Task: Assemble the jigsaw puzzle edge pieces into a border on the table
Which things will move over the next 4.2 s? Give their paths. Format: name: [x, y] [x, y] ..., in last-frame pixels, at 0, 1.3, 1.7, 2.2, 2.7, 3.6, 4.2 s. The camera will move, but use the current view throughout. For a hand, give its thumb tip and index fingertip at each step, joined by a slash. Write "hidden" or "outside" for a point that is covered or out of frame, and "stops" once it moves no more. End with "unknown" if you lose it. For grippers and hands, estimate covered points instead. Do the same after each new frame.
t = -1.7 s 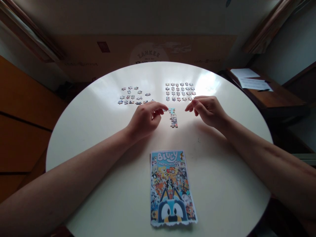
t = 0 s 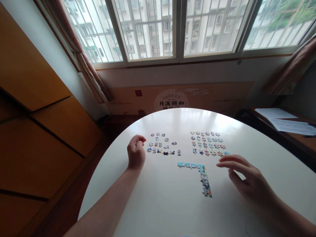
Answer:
left hand: [141, 143]/[145, 142] [138, 138]/[146, 140] [138, 138]/[145, 140] [137, 138]/[144, 140] [137, 138]/[144, 140] [137, 137]/[144, 139] [141, 138]/[148, 140]

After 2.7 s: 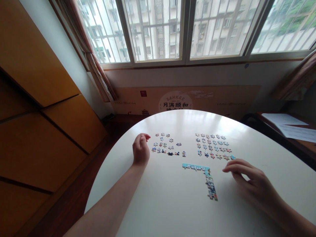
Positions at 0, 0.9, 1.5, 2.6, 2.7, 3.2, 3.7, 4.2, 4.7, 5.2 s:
small multicolored jigsaw edge piece: [168, 136] [168, 136] [168, 136] [168, 135] [168, 135] [176, 129] [213, 183] [211, 190] [216, 195] [215, 201]
left hand: [143, 136]/[150, 139] [143, 136]/[150, 138] [147, 137]/[153, 139] [168, 135]/[167, 134] [169, 135]/[167, 134] [175, 131]/[176, 130] [208, 181]/[213, 180] [209, 188]/[216, 186] [213, 194]/[214, 190] [216, 195]/[212, 190]
right hand: [233, 171]/[225, 174] [232, 171]/[225, 175] [233, 170]/[225, 173] [234, 168]/[224, 172] [234, 168]/[224, 171] [238, 169]/[227, 170] [234, 171]/[225, 173] [234, 170]/[223, 171] [223, 195]/[215, 190] [219, 205]/[214, 197]

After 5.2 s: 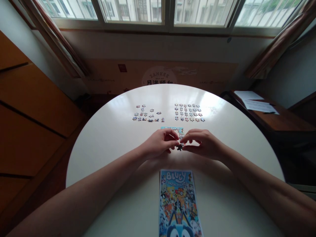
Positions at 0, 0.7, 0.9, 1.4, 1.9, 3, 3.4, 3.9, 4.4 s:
small multicolored jigsaw edge piece: [180, 147] [186, 151] [184, 149] stops
left hand: [181, 143]/[179, 141] [172, 142]/[181, 143] [176, 144]/[184, 144] [177, 144]/[184, 148] [174, 145]/[185, 148] stops
right hand: [183, 149]/[180, 145] [190, 153]/[188, 152] [189, 151]/[186, 151] [188, 150]/[185, 149] [189, 151]/[186, 150] [188, 152]/[184, 151] stops

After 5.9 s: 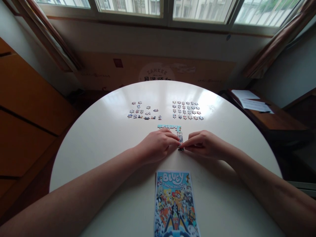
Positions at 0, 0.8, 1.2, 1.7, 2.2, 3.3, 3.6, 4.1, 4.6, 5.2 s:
left hand: [172, 144]/[182, 147] [171, 145]/[183, 152] [174, 147]/[183, 152] [174, 148]/[178, 155] [172, 146]/[177, 154] [174, 146]/[180, 151] [177, 145]/[182, 152] [178, 145]/[184, 150] [176, 144]/[180, 150] [173, 142]/[183, 148]
right hand: [186, 149]/[181, 149] [185, 152]/[181, 152] [186, 150]/[183, 149] [188, 142]/[186, 144] [188, 146]/[185, 146] [186, 151]/[183, 151] [189, 142]/[187, 143] [188, 144]/[187, 144] [189, 141]/[188, 141] [187, 141]/[186, 142]

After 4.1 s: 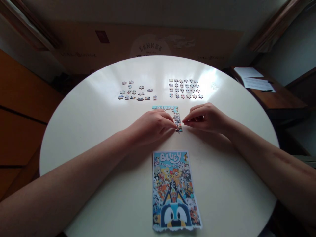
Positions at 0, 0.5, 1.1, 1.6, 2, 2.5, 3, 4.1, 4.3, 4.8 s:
left hand: [174, 126]/[180, 131] [172, 124]/[176, 130] [169, 123]/[179, 129] [154, 118]/[165, 125] [156, 124]/[163, 126] [154, 120]/[154, 122] [159, 115]/[154, 122] [149, 100]/[145, 114] [145, 98]/[144, 112] [149, 96]/[145, 112]
right hand: [185, 124]/[183, 125] [186, 120]/[184, 121] [184, 121]/[182, 123] [188, 112]/[185, 113] [189, 107]/[186, 109] [190, 105]/[188, 107] [199, 82]/[202, 102] [200, 88]/[196, 107] [202, 85]/[196, 106] [204, 82]/[197, 106]

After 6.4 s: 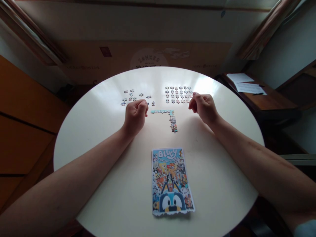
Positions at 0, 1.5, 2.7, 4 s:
left hand: [146, 101]/[143, 115] [106, 88]/[112, 88] [119, 94]/[122, 93] [120, 94]/[120, 95]
right hand: [193, 90]/[189, 108] [187, 102]/[188, 117] [185, 100]/[187, 117] [185, 101]/[187, 117]

